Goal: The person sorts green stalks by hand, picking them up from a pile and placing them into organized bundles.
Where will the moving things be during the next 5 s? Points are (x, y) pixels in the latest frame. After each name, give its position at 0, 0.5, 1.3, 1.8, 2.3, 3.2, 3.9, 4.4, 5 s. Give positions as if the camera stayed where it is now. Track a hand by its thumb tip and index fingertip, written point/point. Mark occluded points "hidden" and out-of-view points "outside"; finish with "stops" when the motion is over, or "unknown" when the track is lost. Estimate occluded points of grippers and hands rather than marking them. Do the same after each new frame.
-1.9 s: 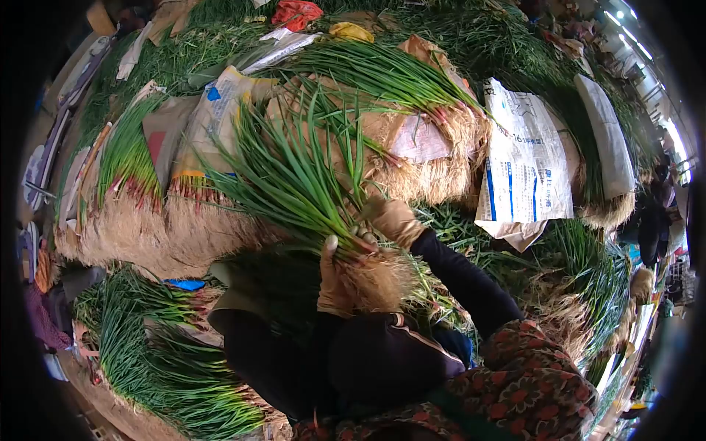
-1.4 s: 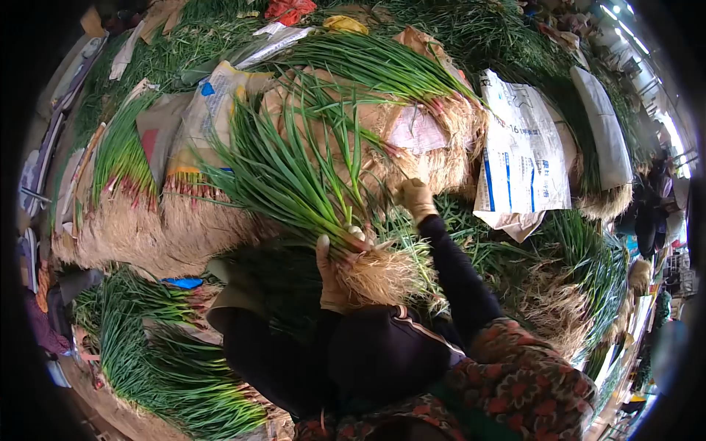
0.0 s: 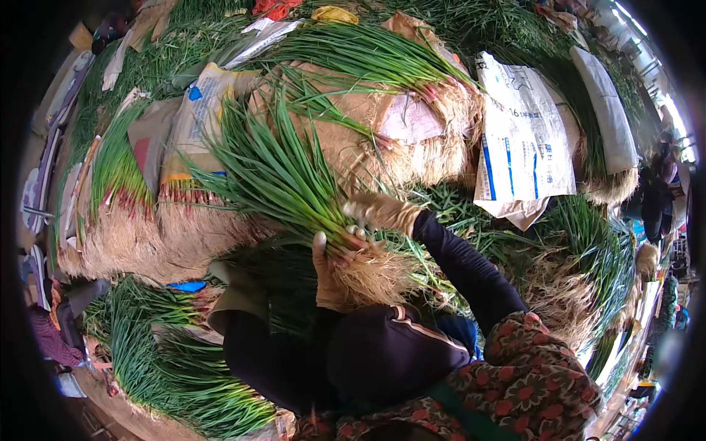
large bundle of green onions: (303, 201) (300, 198) (302, 198) (297, 194) (305, 192) (160, 244) (224, 262) (228, 309) (138, 333)
left hand: (317, 236)/(350, 229) (314, 236)/(346, 218) (313, 235)/(345, 222) (314, 231)/(349, 215) (323, 222)/(353, 216) (156, 373)/(155, 372) (192, 396)/(201, 411) (219, 405)/(213, 419) (147, 362)/(141, 280)
right hand: (356, 214)/(345, 211) (387, 133)/(391, 133) (348, 192)/(348, 188) (377, 143)/(386, 142) (355, 194)/(349, 194) (264, 153)/(240, 162) (312, 226)/(304, 197) (282, 234)/(264, 239) (344, 233)/(311, 196)

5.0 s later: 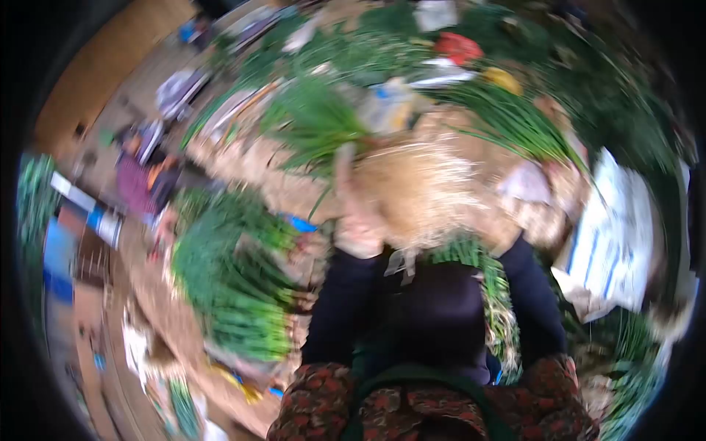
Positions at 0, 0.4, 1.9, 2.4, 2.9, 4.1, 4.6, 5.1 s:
large bundle of green onions: (347, 149) (250, 187) hidden hidden hidden hidden hidden hidden
small bundle of green onions: hidden hidden hidden hidden hidden (477, 210) (454, 197) (432, 193)
loose bunch of green onions: (502, 121) (502, 121) (502, 121) (525, 125) (512, 138) stops
left hand: (346, 157)/(366, 135) (284, 170)/(294, 152) (243, 320)/(244, 316) (346, 144)/(351, 134) (469, 229)/(472, 224) (470, 238)/(480, 241) (459, 227)/(466, 229) (445, 214)/(446, 210)
right hand: (458, 188)/(448, 169) (415, 199)/(406, 175) (429, 244)/(429, 233) (552, 166)/(542, 155) (535, 245)/(540, 228) (471, 230)/(470, 232) (527, 184)/(533, 173) (502, 228)/(494, 231)

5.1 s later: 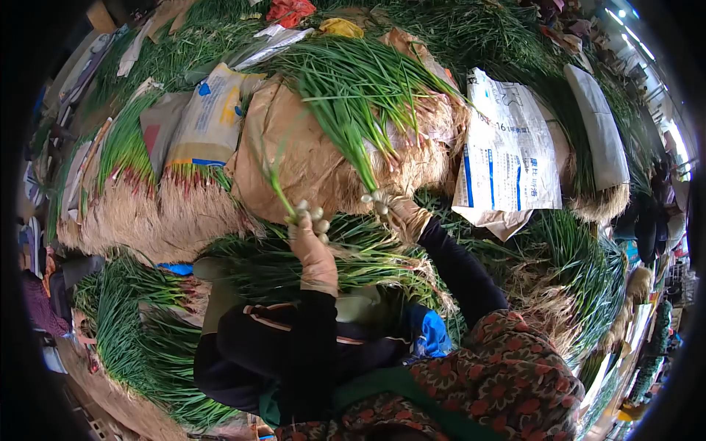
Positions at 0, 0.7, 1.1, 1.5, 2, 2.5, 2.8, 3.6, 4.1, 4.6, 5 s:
small bundle of green onions: (280, 193) (295, 189) (297, 193) (303, 195) (318, 202) (307, 196) (307, 200) stops
single green onion: (362, 165) (544, 181) hidden hidden hidden hidden hidden hidden hidden hidden hidden
left hand: (304, 211)/(305, 204) (323, 212)/(328, 207) (327, 214)/(334, 210) (334, 218)/(342, 216) (343, 219)/(352, 219) (333, 213)/(343, 211) (325, 215)/(332, 212) (347, 222)/(349, 224) (338, 211)/(342, 209) (342, 218)/(344, 214) (337, 216)/(344, 216)
right hand: (378, 195)/(371, 200) (534, 211)/(531, 206) (438, 208)/(434, 202) (357, 225)/(352, 214) (343, 195)/(338, 196) (369, 203)/(375, 202) (362, 236)/(358, 229) (342, 195)/(340, 198) (386, 184)/(391, 182) (372, 196)/(372, 188) (394, 155)/(398, 150)

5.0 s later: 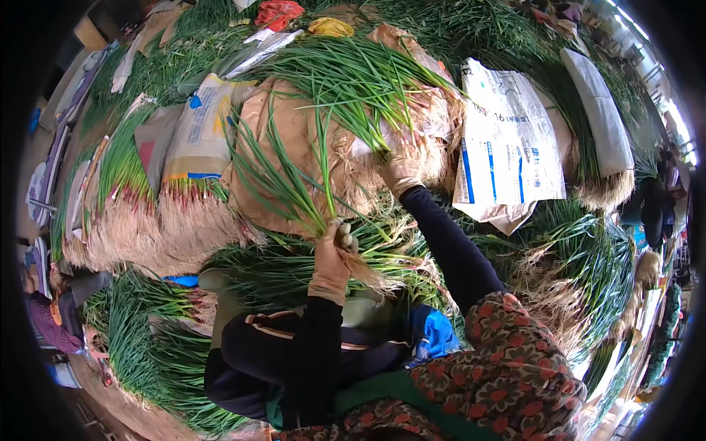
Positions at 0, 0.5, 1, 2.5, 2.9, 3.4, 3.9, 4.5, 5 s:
small bundle of green onions: (306, 207) (316, 207) (298, 211) (298, 209) (294, 199) (302, 199) (299, 198) (302, 203) (303, 208)
left hand: (332, 223)/(339, 222) (349, 225)/(354, 229) (331, 222)/(337, 220) (328, 221)/(338, 218) (322, 218)/(331, 206) (348, 218)/(351, 213) (335, 219)/(341, 218) (338, 220)/(347, 220) (348, 231)/(351, 234)
right hand: (389, 156)/(393, 150) (340, 209)/(339, 206) (389, 179)/(390, 175) (369, 223)/(361, 216) (369, 194)/(365, 190) (376, 158)/(373, 152) (405, 131)/(411, 130) (373, 187)/(368, 188) (356, 212)/(355, 213)

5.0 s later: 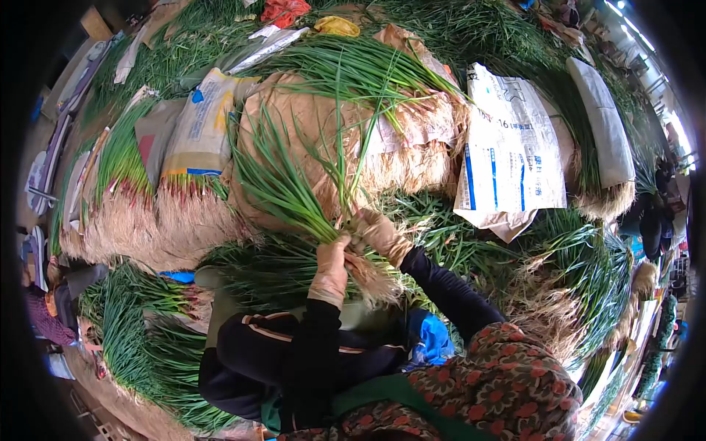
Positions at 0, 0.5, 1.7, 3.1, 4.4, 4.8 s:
small bundle of green onions: (303, 209) (289, 203) (304, 206) (312, 212) (286, 188) (298, 200)
left hand: (349, 235)/(351, 238) (324, 227)/(326, 225) (339, 226)/(347, 223) (352, 233)/(358, 230) (320, 211)/(329, 201) (338, 221)/(341, 222)
right hand: (357, 215)/(356, 216) (341, 196)/(340, 194) (371, 217)/(368, 212) (527, 247)/(533, 243) (398, 136)/(398, 120) (359, 228)/(353, 222)

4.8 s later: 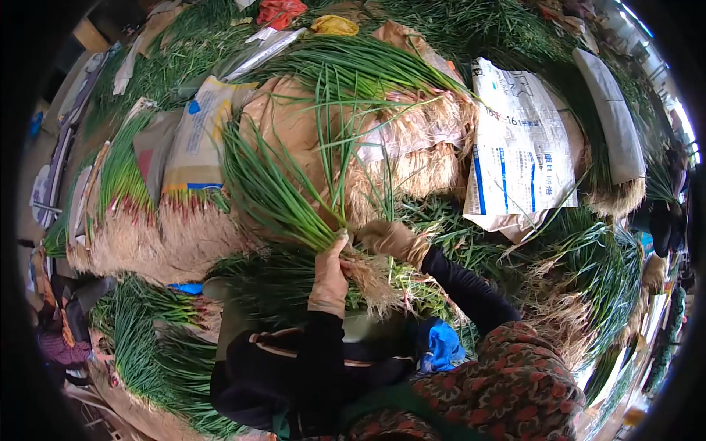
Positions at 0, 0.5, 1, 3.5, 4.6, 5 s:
small bundle of green onions: (300, 215) (310, 219) (318, 223) (337, 228) (318, 228) (332, 226)
left hand: (342, 236)/(345, 236) (355, 247)/(356, 252) (360, 249)/(366, 250) (378, 261)/(388, 259) (352, 256)/(359, 248) (371, 258)/(382, 252)
right hand: (364, 241)/(359, 234) (338, 216)/(347, 213) (374, 232)/(371, 228) (392, 271)/(385, 262) (407, 204)/(403, 196) (376, 240)/(373, 238)

